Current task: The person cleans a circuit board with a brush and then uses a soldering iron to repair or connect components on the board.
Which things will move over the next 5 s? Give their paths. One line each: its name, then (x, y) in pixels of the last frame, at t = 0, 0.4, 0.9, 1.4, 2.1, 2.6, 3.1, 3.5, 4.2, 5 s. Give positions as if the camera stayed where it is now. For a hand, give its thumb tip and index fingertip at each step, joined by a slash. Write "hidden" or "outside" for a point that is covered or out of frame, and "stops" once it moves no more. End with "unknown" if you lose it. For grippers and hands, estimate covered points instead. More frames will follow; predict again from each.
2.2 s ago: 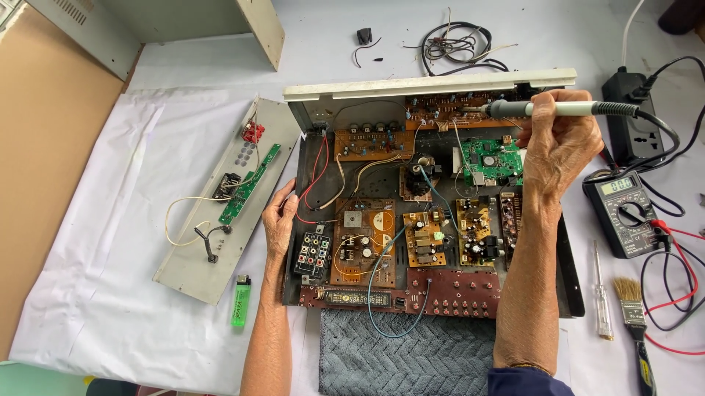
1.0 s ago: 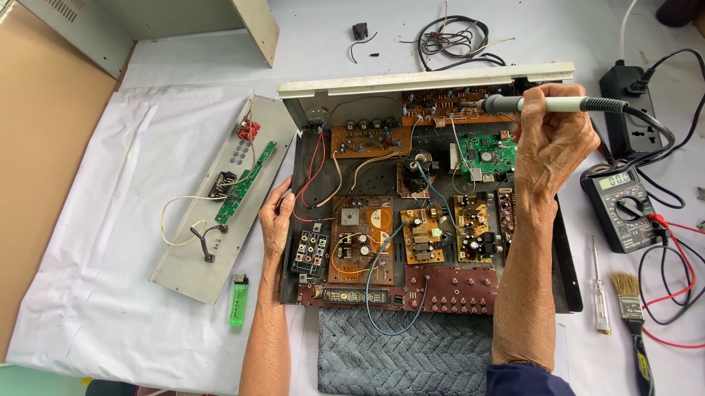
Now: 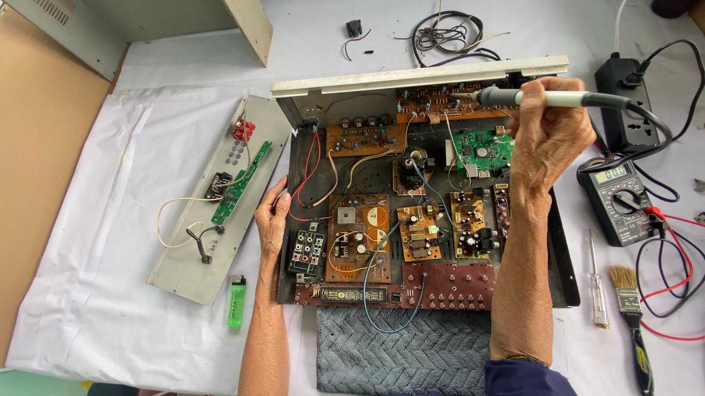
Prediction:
grey and white soldering iron: (531, 98) (567, 99) (562, 98) (567, 100) (575, 101) (565, 101) (594, 119) (571, 111) (554, 111) (579, 114)
right hand: (537, 80)/(530, 93) (580, 80)/(567, 94) (573, 80)/(562, 97) (584, 84)/(567, 96) (592, 84)/(580, 95) (589, 84)/(574, 96) (632, 89)/(597, 117) (590, 80)/(578, 96) (562, 86)/(552, 107) (591, 85)/(585, 104)

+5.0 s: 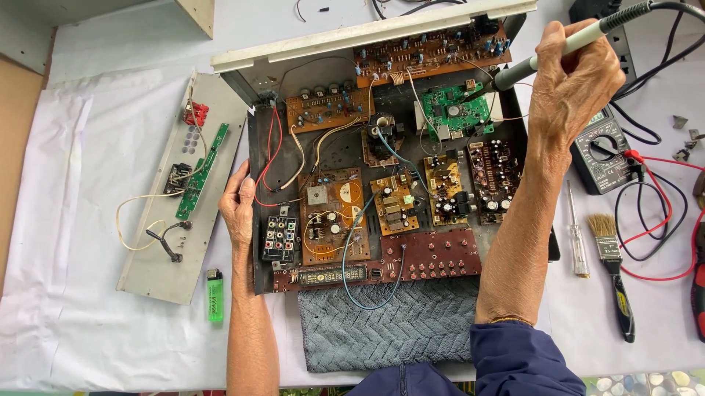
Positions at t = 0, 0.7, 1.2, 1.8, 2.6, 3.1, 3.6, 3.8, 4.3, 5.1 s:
right hand: (557, 23)/(552, 46) (551, 25)/(547, 47) (548, 25)/(545, 50) (545, 24)/(545, 51) (542, 27)/(538, 52) stops

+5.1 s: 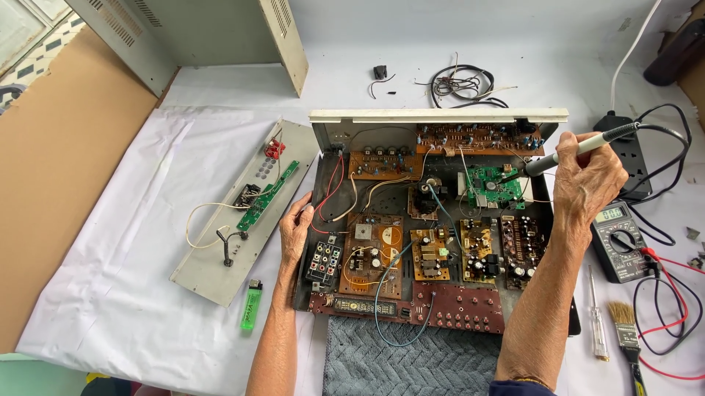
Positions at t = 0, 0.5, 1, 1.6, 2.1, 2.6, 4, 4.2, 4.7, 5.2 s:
grey and white soldering iron: (565, 154) (564, 155) (563, 155) (564, 154) (531, 163) (499, 171) (545, 175) (560, 166) (594, 243) (593, 245)

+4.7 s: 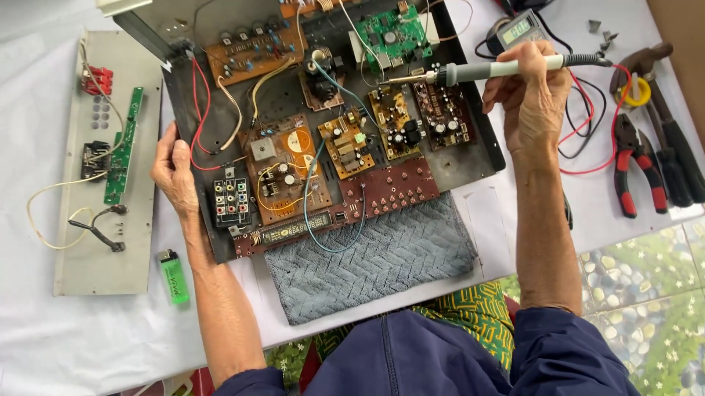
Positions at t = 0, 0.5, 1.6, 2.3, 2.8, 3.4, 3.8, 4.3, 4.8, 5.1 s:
grey and white soldering iron: (501, 69) (501, 72) (491, 92) (480, 105) (482, 102) (513, 93) (513, 89) stops
right hand: (523, 44)/(505, 63) (519, 52)/(507, 68) (510, 67)/(498, 87) (497, 86)/(487, 101) (500, 81)/(489, 100) (543, 70)/(520, 92) (538, 64)/(515, 92) (542, 64)/(521, 89) stops

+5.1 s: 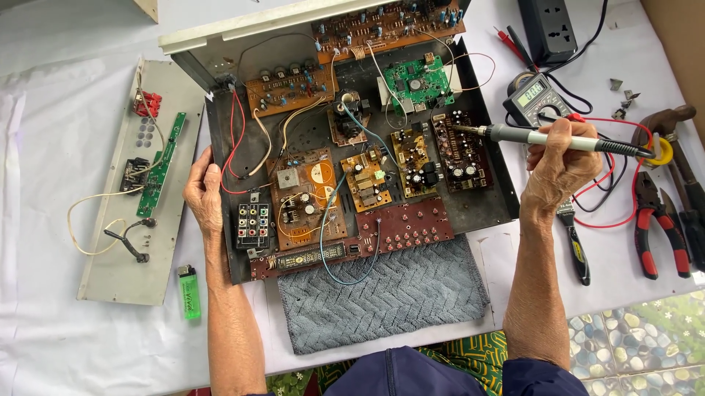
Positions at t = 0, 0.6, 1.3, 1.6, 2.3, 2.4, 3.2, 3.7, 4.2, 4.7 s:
grey and white soldering iron: (539, 137) (533, 140) (534, 142) (535, 143) (525, 145) (519, 144) (522, 146) (521, 143) (514, 144) (519, 147)
right hand: (567, 121)/(547, 140) (555, 124)/(538, 140) (559, 124)/(537, 142) (562, 126)/(541, 144) (552, 123)/(531, 144) (544, 122)/(524, 142) (549, 126)/(529, 144) (547, 125)/(529, 142) (538, 124)/(520, 143) (545, 126)/(525, 148)

